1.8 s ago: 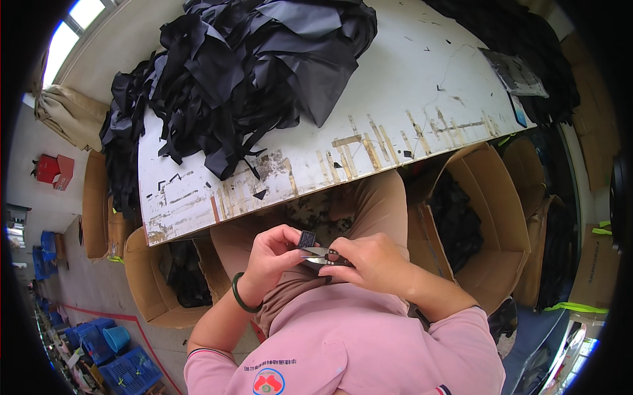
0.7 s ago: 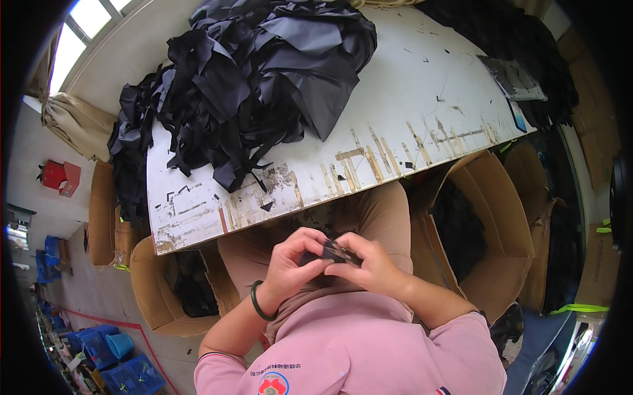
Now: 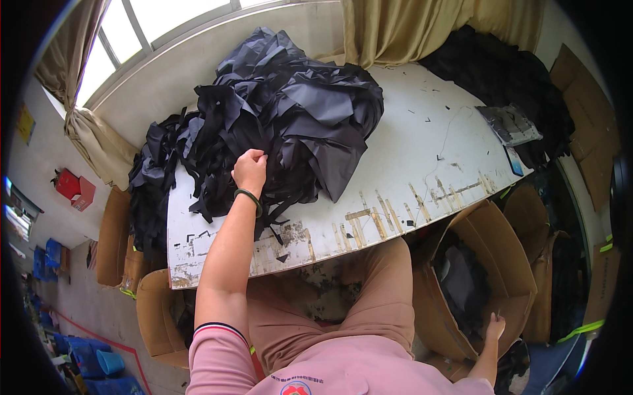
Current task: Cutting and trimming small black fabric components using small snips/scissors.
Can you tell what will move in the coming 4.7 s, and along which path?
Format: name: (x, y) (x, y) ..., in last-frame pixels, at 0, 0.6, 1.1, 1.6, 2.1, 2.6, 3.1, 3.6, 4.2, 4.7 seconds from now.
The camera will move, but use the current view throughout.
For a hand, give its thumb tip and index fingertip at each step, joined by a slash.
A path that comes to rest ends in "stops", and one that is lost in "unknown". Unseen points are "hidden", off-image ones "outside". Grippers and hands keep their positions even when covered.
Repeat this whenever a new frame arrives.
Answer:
small thread snips: (497, 317) (338, 244) (381, 296) (377, 275) (322, 308) (350, 265) (346, 218) (342, 261) (359, 251) (357, 272)
black fabric piece: hidden (314, 268) (316, 285) (308, 311) (286, 320) (281, 250) (289, 256) (297, 259) (296, 269) (317, 292)
left hand: (267, 156)/(256, 152) (349, 332)/(356, 325) (268, 262)/(266, 249) (272, 257)/(257, 273) (273, 264)/(294, 275) (314, 280)/(315, 257) (263, 272)/(268, 250) (294, 287)/(291, 252) (247, 268)/(245, 256) (322, 305)/(310, 290)
right hand: (495, 310)/(498, 313) (333, 255)/(324, 247) (368, 318)/(358, 310) (354, 284)/(350, 266) (304, 302)/(296, 291) (317, 262)/(322, 251) (337, 226)/(339, 235) (331, 269)/(330, 257) (334, 273)/(352, 268) (330, 294)/(343, 282)

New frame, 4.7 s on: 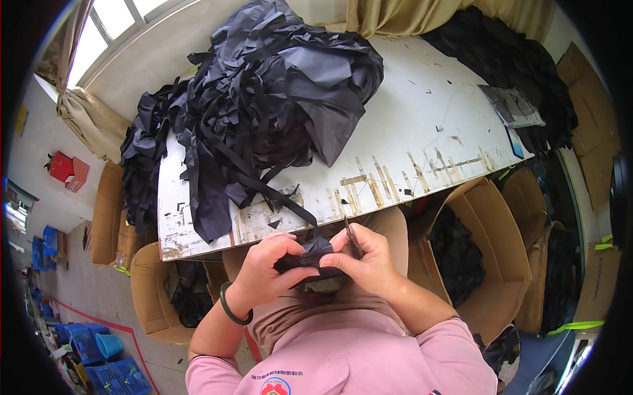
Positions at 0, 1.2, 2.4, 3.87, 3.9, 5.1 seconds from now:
small thread snips: (352, 239) (355, 235) (328, 236) (319, 263) (319, 264) (330, 272)
black fabric piece: (309, 259) (334, 274) (324, 278) (314, 246) (314, 246) (321, 278)
left hand: (314, 274)/(302, 257) (319, 260)/(320, 242) (318, 275)/(312, 271) (308, 262)/(300, 261) (309, 263)/(301, 262) (310, 284)/(308, 276)
right hand: (323, 261)/(336, 249) (335, 258)/(339, 248) (322, 260)/(321, 253) (311, 278)/(319, 272) (311, 277)/(318, 272) (327, 288)/(344, 279)

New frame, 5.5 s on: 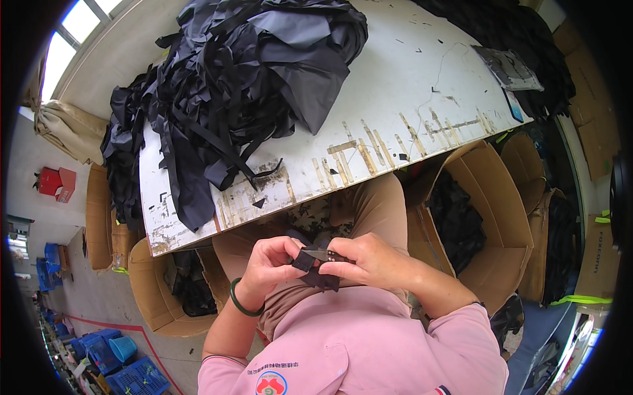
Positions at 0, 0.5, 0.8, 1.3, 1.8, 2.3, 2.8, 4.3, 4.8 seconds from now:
small thread snips: (326, 256) (342, 267) (339, 264) (335, 269) (333, 274) (336, 260) (332, 253) (462, 186) (499, 242)
black fabric piece: (315, 267) (307, 286) (310, 286) (312, 292) (312, 298) (316, 293) (320, 254) (366, 232) hidden
left hand: (304, 272)/(301, 265) (293, 282)/(298, 273) (292, 281)/(300, 272) (297, 282)/(307, 276) (301, 289)/(311, 286) (310, 284)/(314, 278) (311, 255)/(311, 246) (246, 189)/(235, 173) (185, 151)/(174, 147)
right hand: (325, 272)/(342, 262) (334, 286)/(346, 272) (338, 283)/(345, 271) (339, 286)/(346, 272) (339, 289)/(348, 275) (340, 279)/(351, 265) (329, 271)/(344, 253) (445, 203)/(446, 200) (495, 239)/(494, 241)

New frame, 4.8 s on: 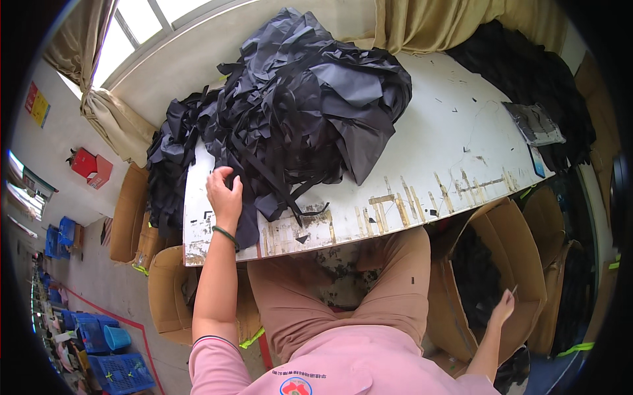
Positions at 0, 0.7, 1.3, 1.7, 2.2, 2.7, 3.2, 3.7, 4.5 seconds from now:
small thread snips: (512, 293) (338, 195) (378, 224) (415, 252) (376, 266) (359, 275) (368, 276) (362, 258) (352, 258)
black fabric piece: (242, 212) (336, 236) (296, 309) (341, 280) (339, 280) (332, 296) (352, 309) (345, 291) (348, 301)
left hand: (235, 180)/(226, 173) (343, 285)/(355, 268) (317, 342)/(315, 280) (278, 268)/(275, 257) (340, 294)/(331, 268) (334, 300)/(327, 291) (351, 288)/(352, 271) (342, 290)/(340, 281) (343, 293)/(336, 290)
right hand: (509, 291)/(508, 292) (324, 206)/(327, 191) (344, 317)/(347, 298) (380, 273)/(391, 260) (348, 283)/(359, 278) (352, 292)/(351, 279) (350, 294)/(352, 287) (351, 277)/(350, 271) (347, 277)/(343, 269)

